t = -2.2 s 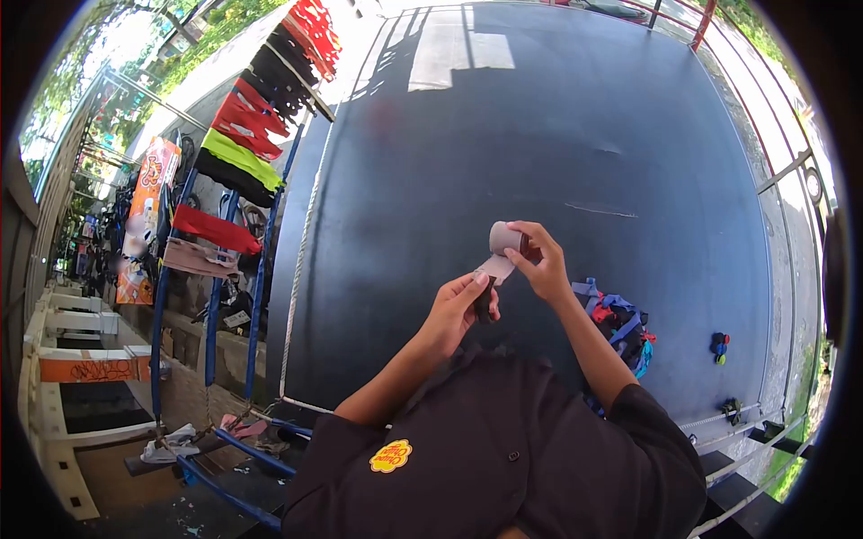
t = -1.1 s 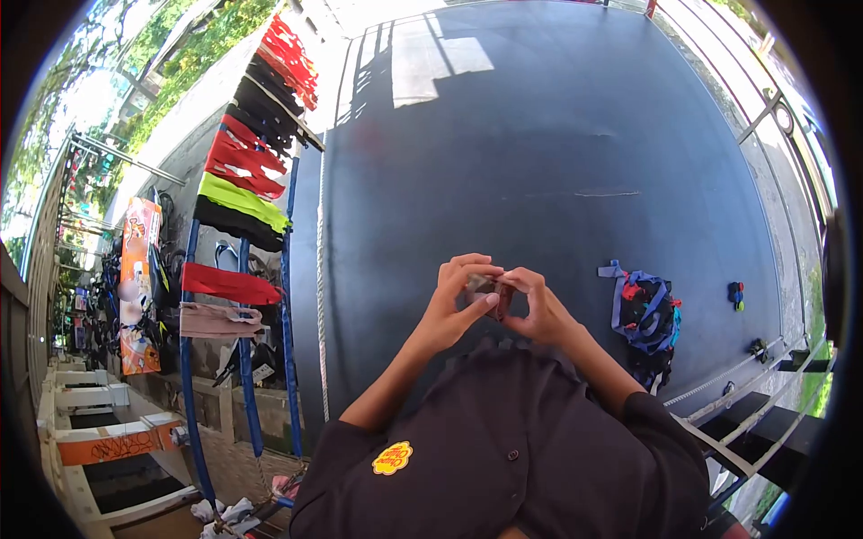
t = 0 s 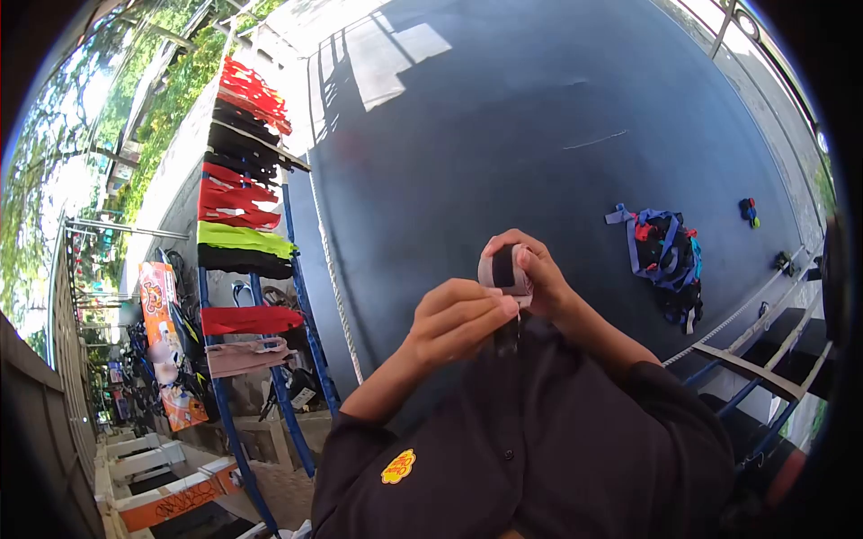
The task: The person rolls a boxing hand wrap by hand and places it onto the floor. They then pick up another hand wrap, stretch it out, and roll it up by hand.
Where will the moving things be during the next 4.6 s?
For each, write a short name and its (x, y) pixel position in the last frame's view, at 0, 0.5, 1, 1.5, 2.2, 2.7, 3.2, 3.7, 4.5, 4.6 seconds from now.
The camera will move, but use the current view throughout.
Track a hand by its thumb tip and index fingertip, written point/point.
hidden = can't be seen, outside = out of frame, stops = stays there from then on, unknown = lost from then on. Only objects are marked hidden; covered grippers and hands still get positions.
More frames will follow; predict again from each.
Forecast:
pale pink hand wrap: (506, 272) (634, 226) (718, 192) (743, 169) (784, 187) (753, 218) (748, 229) stops
left hand: (505, 309)/(512, 306) (628, 213)/(620, 192) (725, 190)/(714, 189) (747, 181)/(746, 173) (781, 181)/(787, 190) (757, 178)/(754, 177) (740, 155)/(738, 155) (741, 153)/(739, 153) (770, 160)/(770, 160) (771, 168)/(771, 169)
right hand: (524, 244)/(492, 250) (648, 227)/(634, 184) (722, 195)/(727, 151) (757, 181)/(752, 181) (790, 190)/(785, 194) (753, 213)/(755, 222) (748, 225)/(751, 234) (735, 204)/(733, 210) (735, 145)/(730, 145) (725, 136)/(720, 137)

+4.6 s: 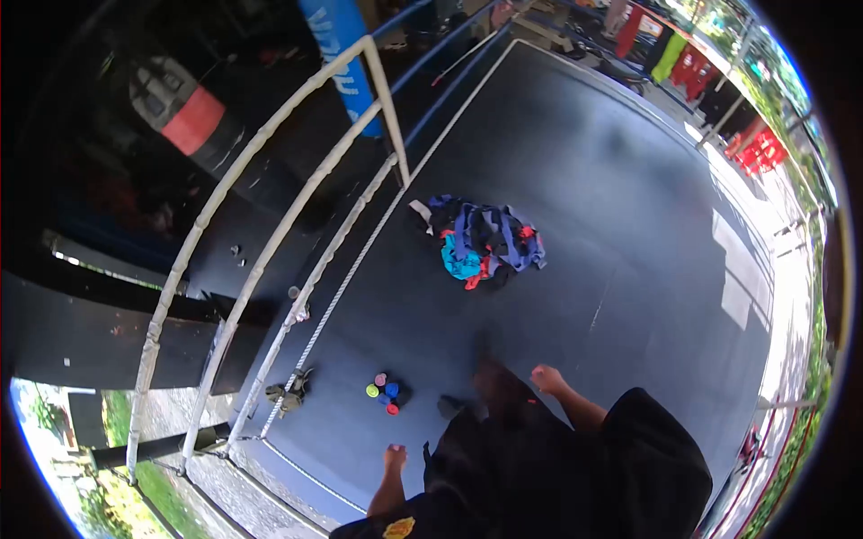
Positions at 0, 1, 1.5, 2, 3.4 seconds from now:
left hand: (405, 442)/(402, 444) (542, 271)/(538, 271) (590, 149)/(587, 151) (569, 120)/(567, 123) (564, 28)/(565, 29)
right hand: (528, 378)/(531, 374) (637, 299)/(635, 308) (652, 242)/(648, 246) (653, 151)/(655, 156) (608, 11)/(614, 18)

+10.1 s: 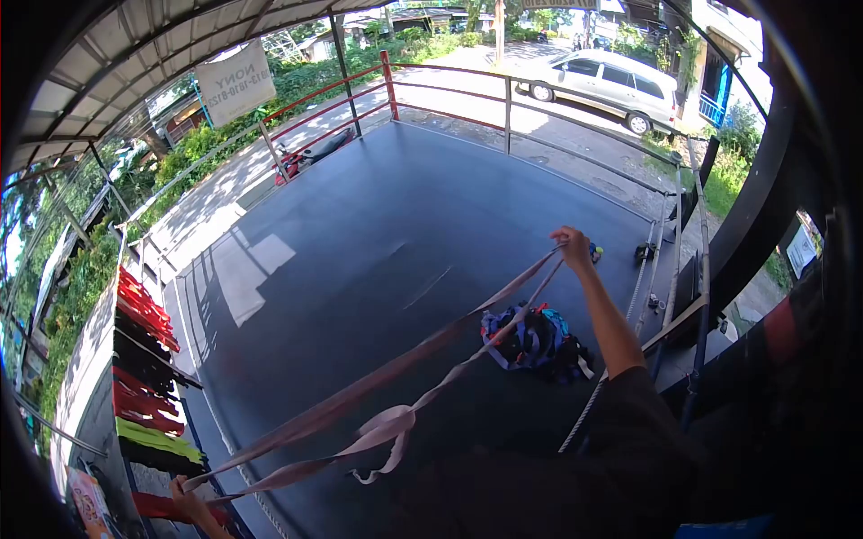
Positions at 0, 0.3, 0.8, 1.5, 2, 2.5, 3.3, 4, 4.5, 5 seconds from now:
pale pink hand wrap: (391, 377) (433, 402) (421, 462) (450, 412) (373, 439) (281, 425) (319, 412) (315, 398) (342, 418) (300, 384)
left hand: (178, 478)/(183, 480) (179, 492)/(181, 493) (350, 476)/(348, 479) (390, 467)/(393, 468) (380, 472)/(389, 467) (266, 468)/(271, 470) (252, 518)/(249, 509) (278, 460)/(279, 453) (336, 425)/(333, 422) (286, 379)/(283, 373)
right hand: (562, 237)/(552, 235) (590, 213)/(589, 215) (464, 405)/(455, 390) (467, 407)/(462, 401) (368, 417)/(373, 418) (312, 362)/(300, 361) (502, 92)/(486, 86) (397, 344)/(389, 343) (353, 410)/(348, 408) (310, 396)/(290, 388)

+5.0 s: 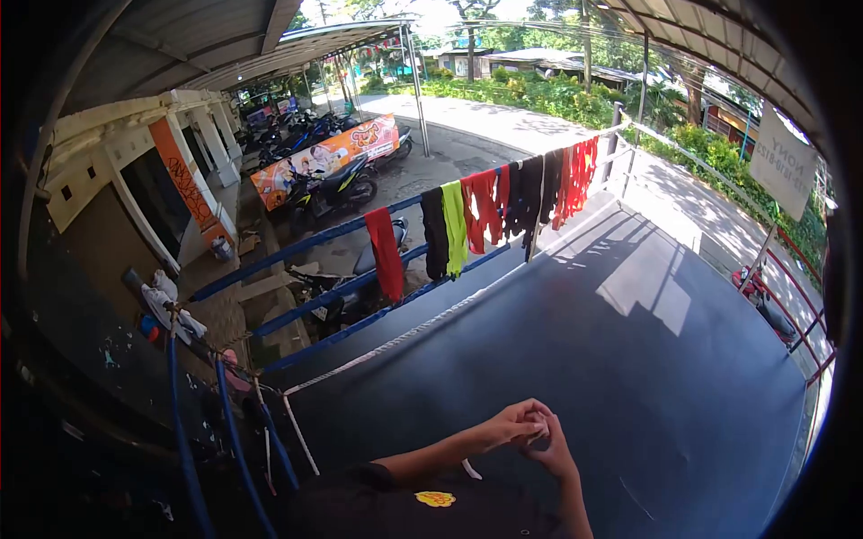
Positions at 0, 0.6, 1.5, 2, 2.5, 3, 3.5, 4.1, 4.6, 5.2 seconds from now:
pale pink hand wrap: (537, 434) (528, 410) (526, 429) (522, 435) (515, 429) (509, 429) (516, 430) (512, 425) (513, 435) (474, 462)
left hand: (541, 422)/(548, 415) (526, 415)/(529, 394) (510, 414)/(512, 413) (517, 436)/(522, 426) (517, 405)/(524, 409) (518, 403)/(529, 404) (520, 406)/(529, 397) (520, 407)/(522, 410) (520, 432)/(519, 425) (486, 444)/(495, 442)
right hand: (523, 444)/(533, 419) (539, 399)/(532, 393) (540, 399)/(528, 415) (518, 427)/(508, 433) (534, 419)/(516, 411) (520, 422)/(515, 416) (519, 419)/(514, 415) (525, 417)/(525, 420) (527, 423)/(527, 424) (493, 450)/(493, 443)

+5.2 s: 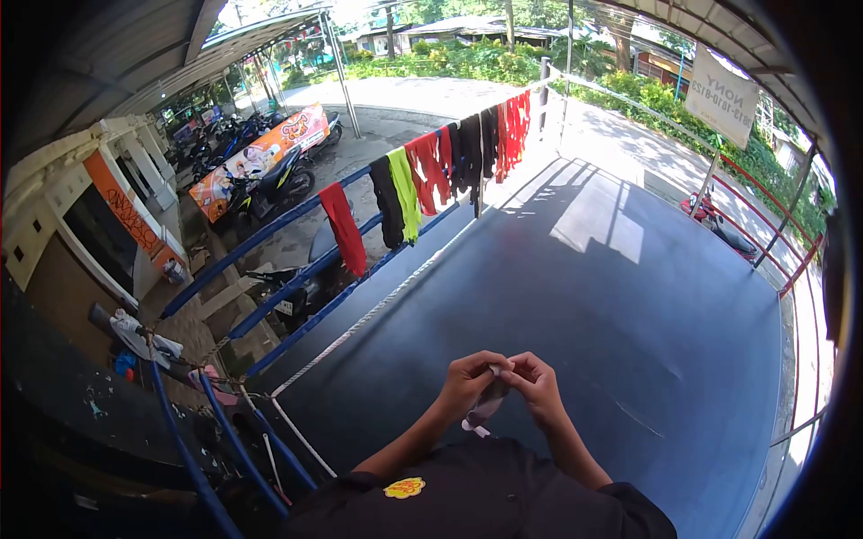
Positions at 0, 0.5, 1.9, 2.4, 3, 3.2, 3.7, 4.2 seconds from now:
pale pink hand wrap: (492, 388) (435, 413) (439, 442) (449, 441) (503, 446) (522, 433) (566, 430) (565, 428)
left hand: (498, 367)/(507, 362) (437, 409)/(438, 399) (439, 424)/(447, 415) (456, 425)/(461, 418) (504, 438)/(509, 423) (523, 427)/(524, 414) (573, 427)/(578, 414) (565, 429)/(575, 419)
right hand: (507, 370)/(504, 365) (444, 404)/(444, 403) (451, 429)/(462, 414) (470, 425)/(472, 419) (512, 431)/(515, 423) (535, 422)/(532, 416) (579, 421)/(573, 418) (576, 419)/(570, 410)

